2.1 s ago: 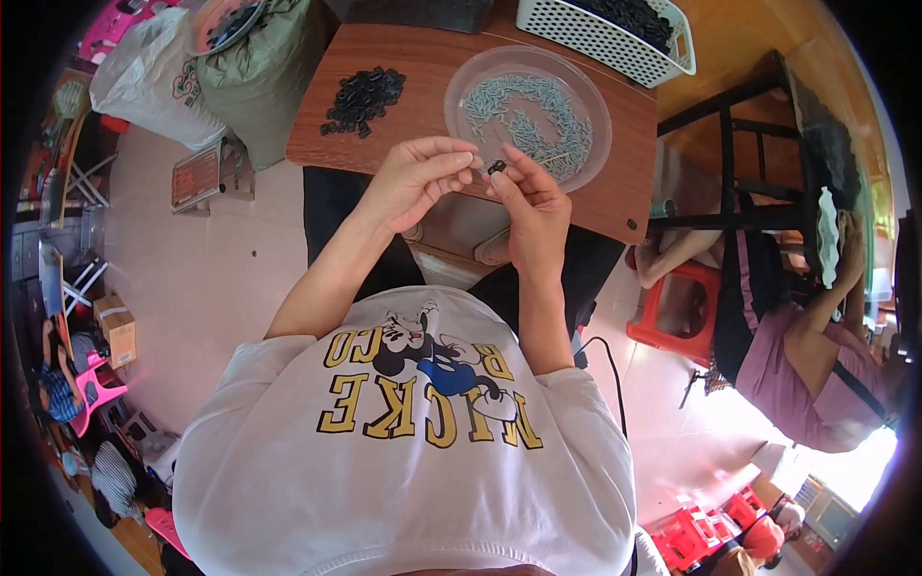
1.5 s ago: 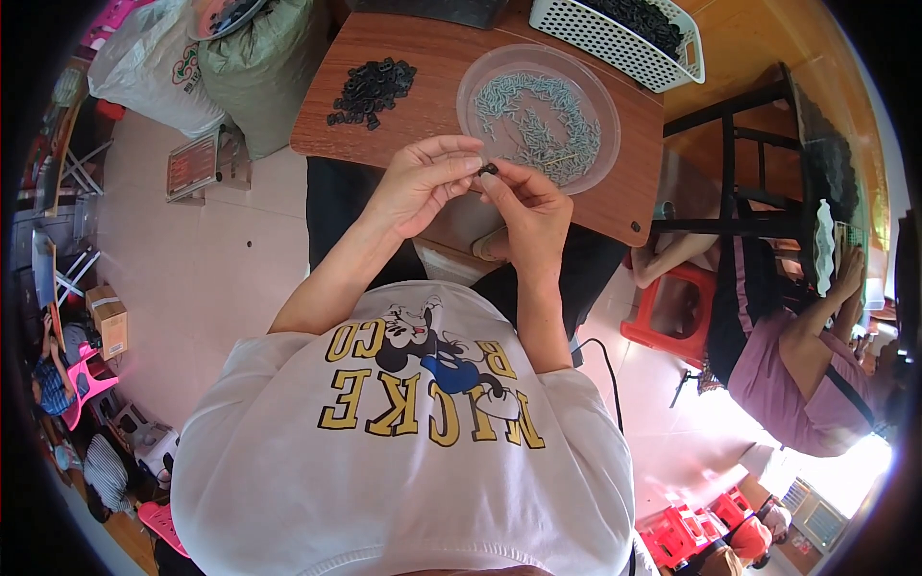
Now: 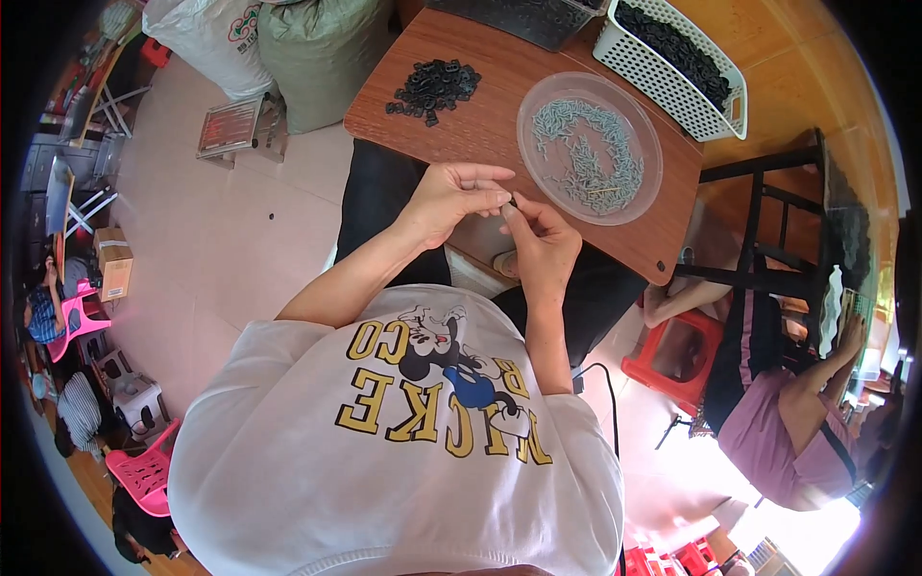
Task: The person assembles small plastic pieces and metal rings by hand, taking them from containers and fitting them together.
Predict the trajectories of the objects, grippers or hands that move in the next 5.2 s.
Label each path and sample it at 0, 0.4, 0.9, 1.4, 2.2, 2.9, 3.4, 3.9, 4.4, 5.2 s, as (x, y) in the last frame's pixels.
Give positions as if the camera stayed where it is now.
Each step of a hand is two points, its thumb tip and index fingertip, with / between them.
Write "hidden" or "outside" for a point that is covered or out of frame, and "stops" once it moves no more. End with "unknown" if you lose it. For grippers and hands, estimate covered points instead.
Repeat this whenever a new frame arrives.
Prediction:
small black plastic piece: (511, 200) (515, 192) (509, 192) (530, 164) (524, 177) (519, 181) (514, 182) (512, 184) (521, 181) hidden
black oval plastic piece: hidden hidden hidden (505, 146) (516, 165) (515, 173) (512, 175) (511, 180) (520, 177) hidden
small metal ring: (506, 202) (511, 185) (504, 184) (524, 158) hidden hidden hidden hidden hidden hidden
left hand: (503, 196)/(509, 178) (464, 107)/(464, 92) (450, 71)/(457, 60) (488, 139)/(498, 134) (505, 167)/(516, 147) (507, 181)/(517, 164) (498, 196)/(508, 167) (495, 196)/(508, 170) (502, 197)/(517, 173) (460, 220)/(467, 225)
right hand: (510, 211)/(513, 201) (514, 197)/(516, 186) (509, 201)/(511, 189) (529, 172)/(532, 160) (524, 184)/(527, 176) (514, 191)/(523, 162) (513, 193)/(521, 163) (509, 194)/(520, 169) (522, 190)/(534, 166) (466, 105)/(471, 96)

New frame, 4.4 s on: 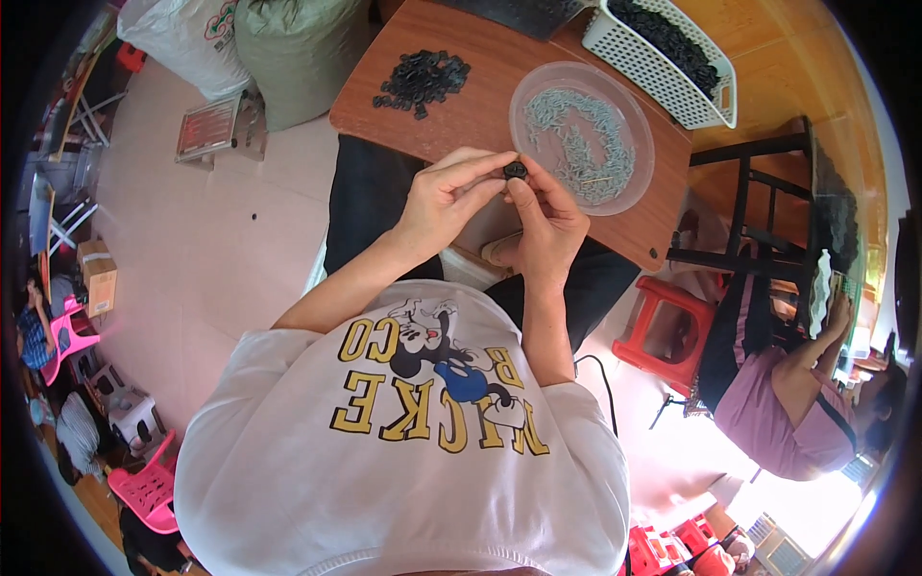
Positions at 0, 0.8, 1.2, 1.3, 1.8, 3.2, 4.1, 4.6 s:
small black plastic piece: hidden hidden hidden hidden (500, 198) (539, 168) (528, 180) (514, 183)
small metal ring: hidden hidden hidden hidden hidden (530, 163) (524, 176) (508, 186)
left hand: (497, 190)/(512, 165) (452, 214)/(459, 218) (417, 203)/(426, 203) (414, 197)/(423, 197) (529, 118)/(533, 108) (514, 154)/(520, 145) (516, 176)/(520, 161) (503, 175)/(506, 157)
right hand: (518, 182)/(528, 157) (454, 97)/(458, 87) (441, 98)/(448, 91) (448, 96)/(452, 90) (503, 204)/(501, 194) (544, 178)/(544, 161) (529, 190)/(530, 178) (517, 191)/(520, 180)

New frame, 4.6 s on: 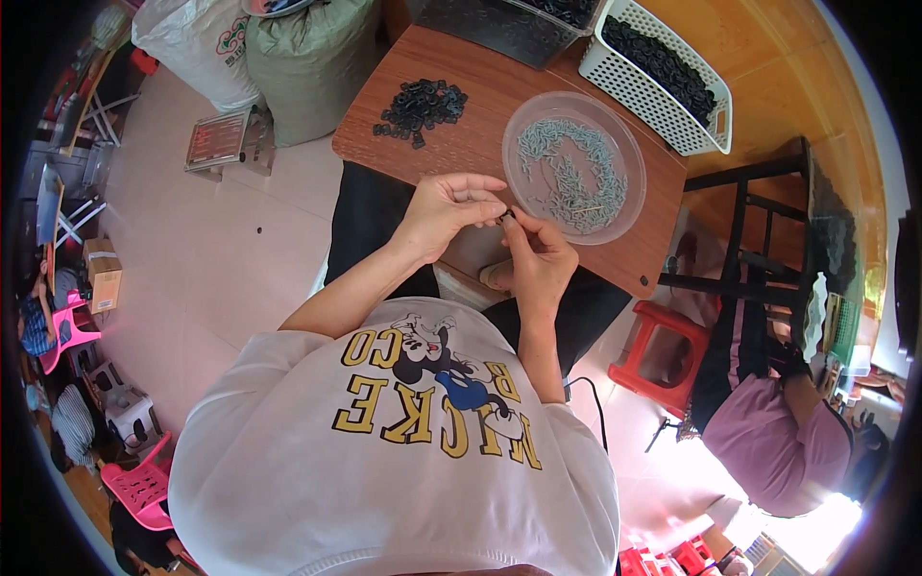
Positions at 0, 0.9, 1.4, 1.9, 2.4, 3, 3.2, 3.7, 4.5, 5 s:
small black plastic piece: (507, 215) (503, 217) (510, 204) (509, 182) (504, 191) (507, 191) (503, 196) (501, 204) (629, 150) hidden
black oval plastic piece: hidden hidden hidden (508, 164) (503, 171) (505, 185) (502, 190) (499, 200) (629, 147) hidden
small metal ring: (501, 217) (498, 213) (505, 198) hidden hidden hidden hidden hidden hidden hidden
left hand: (496, 207)/(501, 189) (426, 89)/(432, 77) (450, 87)/(458, 82) (489, 161)/(495, 158) (489, 170)/(494, 163) (494, 196)/(500, 179) (492, 204)/(500, 183) (488, 213)/(494, 190) (463, 206)/(453, 150) (424, 212)/(433, 190)
right hand: (510, 222)/(514, 211) (506, 227)/(508, 215) (513, 211)/(514, 200) (518, 189)/(518, 177) (513, 195)/(512, 186) (511, 201)/(516, 177) (504, 207)/(509, 176) (500, 216)/(506, 186) (632, 165)/(647, 143) (524, 68)/(527, 57)

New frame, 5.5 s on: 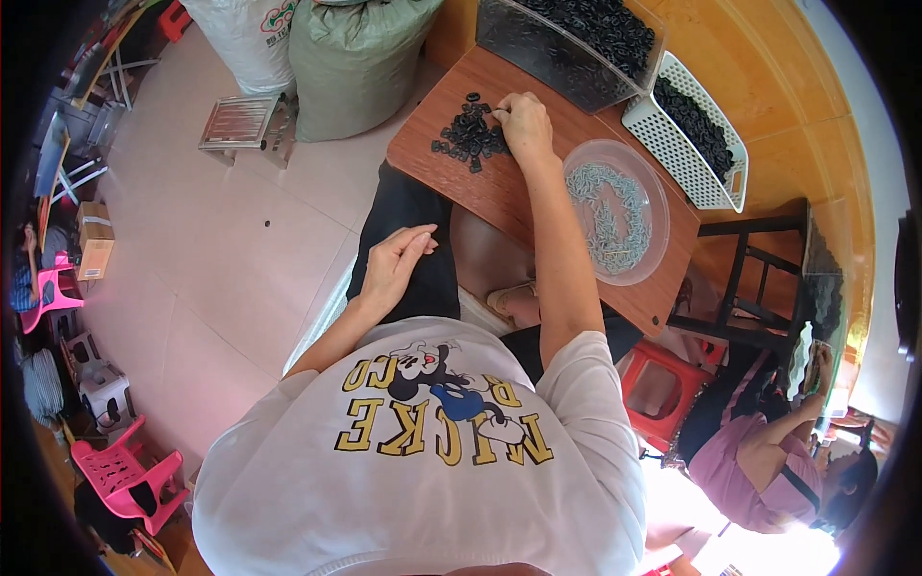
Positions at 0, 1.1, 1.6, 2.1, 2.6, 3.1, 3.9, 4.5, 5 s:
small black plastic piece: hidden (554, 294) (576, 286) (580, 249) (565, 247) (562, 253) (560, 258) (553, 253) (544, 256)
small metal ring: hidden hidden hidden (573, 241) (557, 231) (558, 251) (556, 255) (551, 250) (541, 256)
left hand: (425, 238)/(434, 230) (590, 183)/(593, 181) (597, 183)/(600, 178) (566, 228)/(573, 229) (548, 223)/(554, 220) (553, 242)/(557, 233) (550, 248)/(554, 235) (548, 244)/(553, 229) (540, 249)/(544, 226)
right hand: (498, 112)/(503, 107) (558, 297)/(556, 288) (572, 295)/(578, 280) (581, 258)/(583, 243) (569, 255)/(572, 243) (566, 261)/(568, 250) (565, 268)/(565, 257) (557, 261)/(560, 251) (549, 263)/(551, 256)

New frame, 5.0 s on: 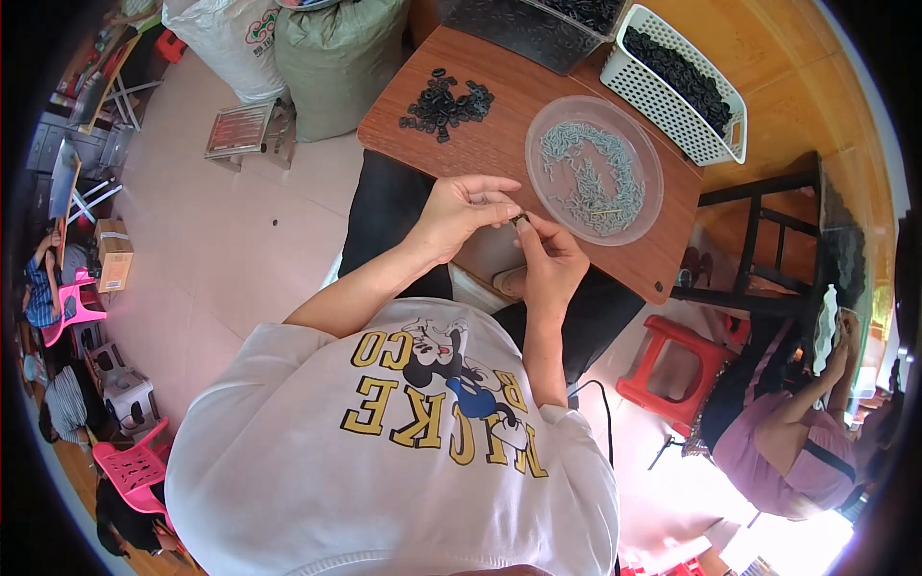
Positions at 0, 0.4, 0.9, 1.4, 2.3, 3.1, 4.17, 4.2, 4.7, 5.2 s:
small black plastic piece: (519, 217) (534, 219) (529, 209) (531, 180) (524, 192) (526, 206) (599, 165) (644, 158) hidden hidden
black oval plastic piece: (438, 72) (445, 68) (453, 63) (514, 165) (522, 187) (526, 203) (597, 163) (641, 155) hidden hidden
small metal ring: (514, 217) (530, 211) (524, 202) (524, 174) hidden hidden hidden hidden hidden hidden
left hand: (511, 209)/(516, 187) (446, 73)/(446, 64) (447, 68)/(454, 61) (501, 163)/(513, 152) (514, 194)/(527, 177) (510, 213)/(526, 188) (489, 209)/(488, 156) (486, 209)/(482, 156) (463, 220)/(475, 206) (450, 231)/(466, 233)
right hand: (524, 224)/(527, 217) (536, 226)/(540, 217) (533, 215)/(535, 206) (535, 186)/(536, 177) (522, 204)/(533, 174) (521, 219)/(537, 190) (581, 191)/(597, 169) (635, 176)/(653, 157) (566, 79)/(571, 66) (489, 111)/(490, 104)

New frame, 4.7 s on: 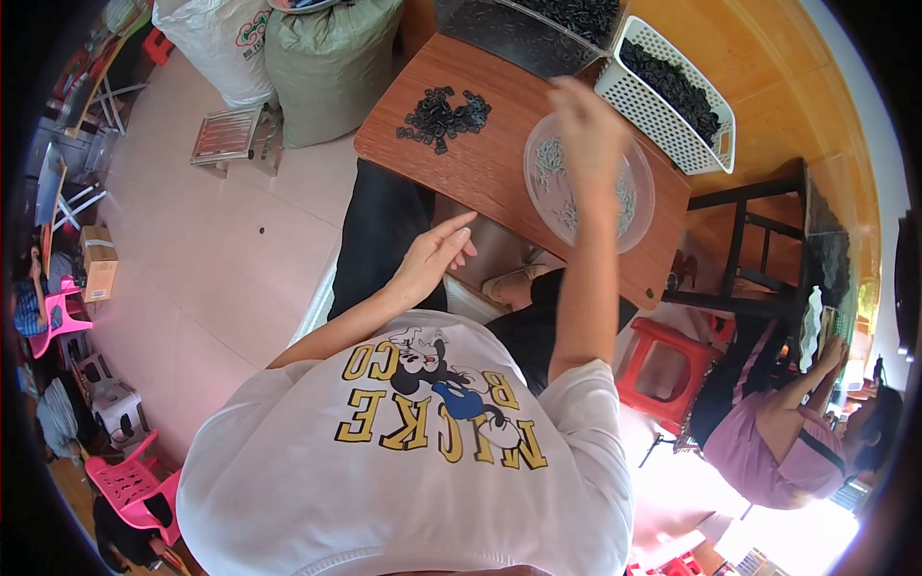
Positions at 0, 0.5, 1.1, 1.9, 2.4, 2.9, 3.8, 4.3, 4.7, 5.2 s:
small black plastic piece: hidden (485, 118) (532, 238) (558, 284) (553, 283) (571, 286) hidden hidden hidden hidden
small metal ring: hidden hidden hidden hidden hidden (589, 158) (592, 192) (568, 179) (564, 182) (585, 193)
left hand: (464, 233)/(474, 218) (450, 243)/(464, 245) (499, 188)/(505, 181) (586, 155)/(588, 151) (586, 153)/(590, 149) (585, 160)/(589, 152) (587, 196)/(596, 182) (555, 176)/(565, 177) (557, 185)/(555, 178) (575, 189)/(576, 185)
right hand: (571, 96)/(575, 83) (488, 122)/(489, 115) (533, 242)/(532, 233) (556, 288)/(559, 280) (552, 288)/(554, 279) (569, 290)/(573, 280) (597, 197)/(596, 193) (586, 189)/(583, 180) (592, 188)/(589, 182) (585, 203)/(581, 197)

